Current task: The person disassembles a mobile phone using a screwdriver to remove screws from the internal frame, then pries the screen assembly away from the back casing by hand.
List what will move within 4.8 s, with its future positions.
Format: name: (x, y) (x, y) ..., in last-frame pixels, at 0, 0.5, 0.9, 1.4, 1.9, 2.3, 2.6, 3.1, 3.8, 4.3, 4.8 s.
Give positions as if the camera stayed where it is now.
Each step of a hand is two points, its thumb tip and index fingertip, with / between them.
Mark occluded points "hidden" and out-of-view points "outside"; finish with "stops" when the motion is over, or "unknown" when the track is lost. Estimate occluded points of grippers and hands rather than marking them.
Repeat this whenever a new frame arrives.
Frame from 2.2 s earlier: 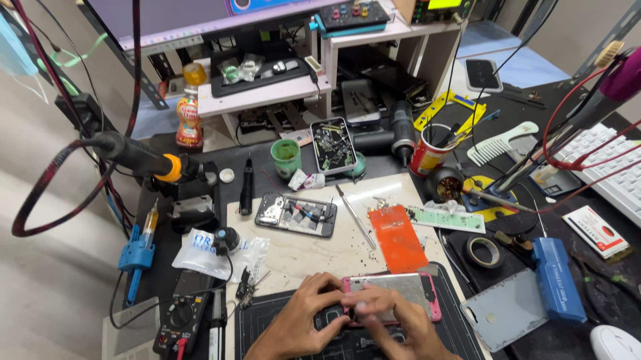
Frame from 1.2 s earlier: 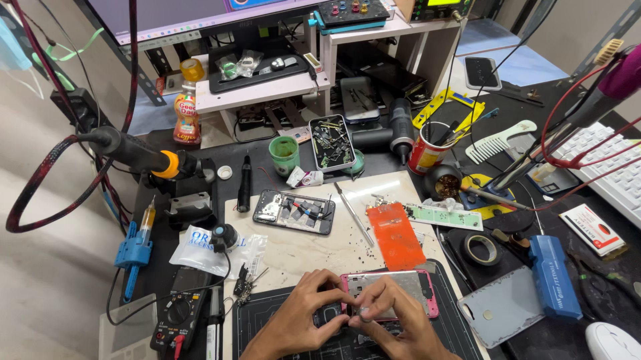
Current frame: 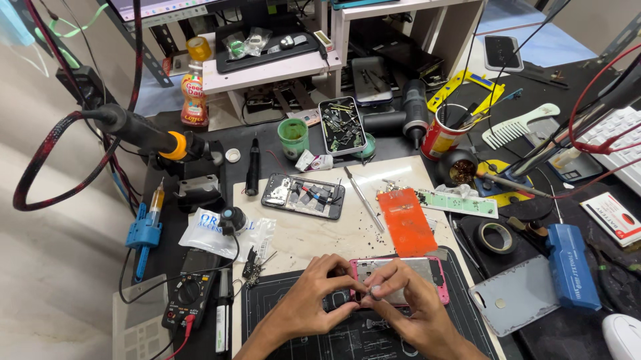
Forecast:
small black precision screwdriver with silver cap: (367, 294) (366, 291) (369, 287) (371, 288) (367, 289) (357, 287) stops
left hand: (355, 313)/(360, 292) (354, 312)/(356, 288) (354, 314)/(357, 295) (325, 282)/(351, 264) (329, 279)/(350, 267) (331, 280)/(349, 272) (334, 284)/(348, 275) (342, 297)/(349, 286) (347, 304)/(353, 273) (350, 305)/(348, 286) (351, 304)/(347, 284)
right hand: (372, 301)/(378, 290) (371, 303)/(371, 291) (382, 296)/(375, 282) (381, 297)/(378, 283) (374, 300)/(375, 287) (359, 296)/(361, 287) (356, 297)/(360, 286) (368, 293)/(363, 282) (364, 296)/(359, 282) (351, 299)/(363, 289) (364, 297)/(360, 285)

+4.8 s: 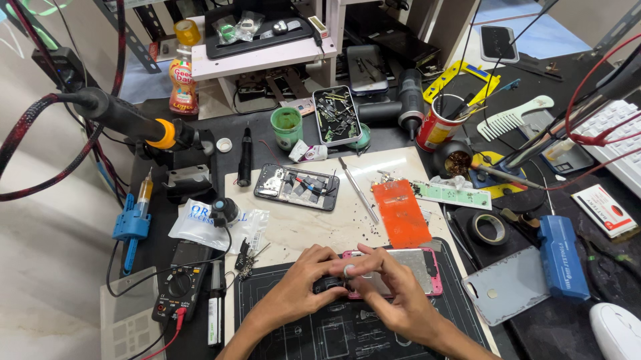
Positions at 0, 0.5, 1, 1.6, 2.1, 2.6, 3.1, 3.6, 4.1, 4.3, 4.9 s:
small black precision screwdriver with silver cap: (348, 277) (351, 276) (350, 271) (456, 238) (474, 278) (476, 283) (478, 278) (474, 280) (475, 281) (474, 280) (469, 278)
left hand: (345, 295)/(340, 275) (343, 296)/(342, 276) (342, 297)/(343, 280) (339, 286)/(334, 280) (372, 251)/(365, 251) (462, 189)/(466, 183) (443, 190)/(465, 185) (441, 188)/(462, 181) (442, 189)/(460, 183) (439, 191)/(455, 184) (421, 240)/(436, 220)
right hand: (358, 287)/(354, 276) (353, 287)/(353, 276) (360, 276)/(354, 264) (464, 230)/(462, 213) (470, 279)/(462, 261) (468, 281)/(459, 266) (471, 279)/(460, 265) (467, 282)/(457, 266) stops

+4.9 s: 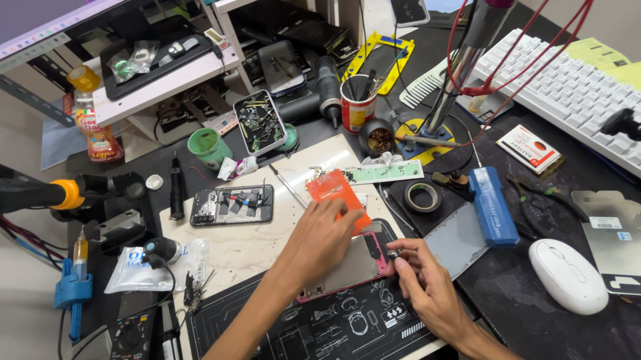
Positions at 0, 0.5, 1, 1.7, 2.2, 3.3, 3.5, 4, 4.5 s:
pink-red smartphone with black screen: (343, 267) (342, 268) (339, 268) (315, 253) (318, 255) (323, 256) (322, 254) (324, 251) (325, 245)
small black precision screwdriver with silver cap: (402, 258) (400, 258) (402, 257) (404, 259) (402, 258) (401, 257) (402, 256) (403, 255) (394, 285)
left hand: (348, 234)/(357, 211) (346, 299)/(342, 242) (345, 300)/(333, 248) (282, 241)/(329, 241) (318, 266)/(318, 231) (336, 287)/(328, 238) (337, 286)/(325, 236) (335, 287)/(317, 231) (318, 275)/(316, 226)
right hand: (398, 263)/(390, 246) (398, 266)/(391, 246) (398, 266)/(391, 244) (400, 264)/(394, 242) (400, 265)/(394, 242) (395, 263)/(388, 243) (397, 264)/(389, 242) (399, 261)/(393, 240) (370, 291)/(373, 286)

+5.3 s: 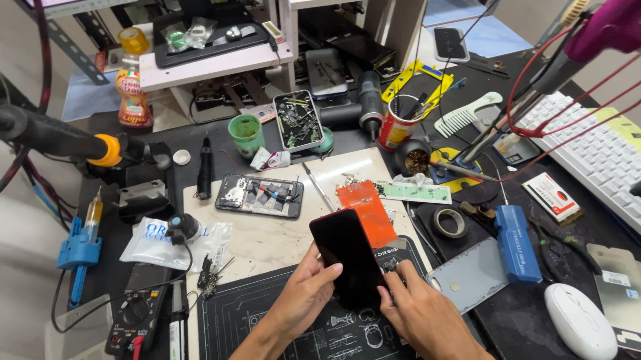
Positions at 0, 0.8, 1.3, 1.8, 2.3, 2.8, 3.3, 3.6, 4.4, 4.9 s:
pink-red smartphone with black screen: (349, 260) (341, 262) (335, 266) (334, 267) (354, 243) (363, 237) (360, 236) (359, 236) (365, 241) (368, 248)
small black precision screwdriver with silver cap: hidden (427, 268) (420, 262) (409, 264) hidden hidden hidden hidden hidden hidden
left hand: (339, 266)/(341, 230) (334, 262)/(338, 231) (334, 264)/(338, 235) (334, 264)/(337, 231) (369, 226)/(365, 209) (384, 220)/(375, 199) (383, 220)/(363, 197) (384, 223)/(360, 197) (371, 211)/(367, 205) (380, 230)/(371, 207)
right hand: (381, 296)/(387, 280) (406, 267)/(413, 255) (407, 260)/(404, 252) (391, 271)/(391, 241) (381, 284)/(372, 228) (383, 273)/(377, 228) (385, 277)/(384, 224) (379, 278)/(373, 231) (383, 255)/(375, 244) (395, 244)/(389, 251)

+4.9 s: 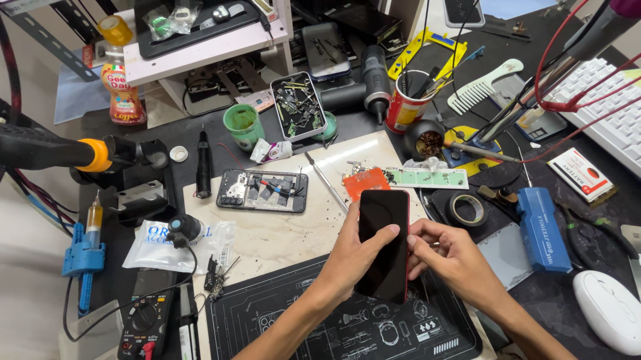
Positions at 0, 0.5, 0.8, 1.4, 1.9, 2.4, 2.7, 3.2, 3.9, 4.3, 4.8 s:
pink-red smartphone with black screen: (382, 246) (385, 249) (387, 250) (385, 249) (401, 249) (439, 268) (457, 267) (440, 278) (394, 263) (384, 277) (384, 283)
left hand: (394, 228)/(382, 201) (406, 233)/(387, 200) (404, 233)/(390, 200) (402, 239)/(389, 204) (408, 260)/(396, 204) (466, 276)/(449, 222) (493, 281)/(464, 219) (479, 287)/(454, 229) (419, 279)/(395, 214) (390, 313)/(401, 242) (388, 322)/(386, 260)
right hand: (411, 241)/(404, 248) (412, 244)/(405, 249) (413, 244)/(407, 248) (409, 244)/(407, 249) (423, 245)/(422, 250) (465, 271)/(461, 275) (489, 266)/(478, 253) (480, 271)/(476, 227) (441, 236)/(425, 222) (431, 278)/(406, 247) (423, 266)/(406, 251)

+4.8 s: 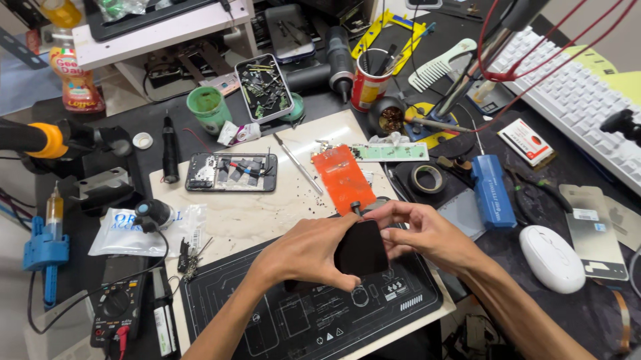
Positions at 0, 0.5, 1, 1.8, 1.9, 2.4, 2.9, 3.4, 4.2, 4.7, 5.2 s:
pink-red smartphone with black screen: (349, 252) (350, 256) (353, 261) (358, 267) (359, 267) (359, 260) (357, 255) (357, 256) (359, 255) (357, 196) (343, 197)
left hand: (352, 286)/(350, 231) (350, 286)/(355, 232) (348, 292)/(359, 234) (349, 298)/(361, 246) (349, 298)/(361, 245) (352, 291)/(357, 240) (353, 286)/(371, 194) (353, 285)/(374, 198) (355, 285)/(374, 195) (357, 234)/(331, 151) (351, 201)/(304, 157)
right hand: (382, 232)/(368, 221) (383, 229)/(370, 223) (387, 232)/(375, 232) (386, 237)/(378, 241) (387, 238)/(379, 242) (386, 226)/(375, 230) (377, 236)/(368, 230) (373, 242)/(357, 227) (370, 243)/(356, 227) (395, 204)/(390, 198) (366, 240)/(368, 217)

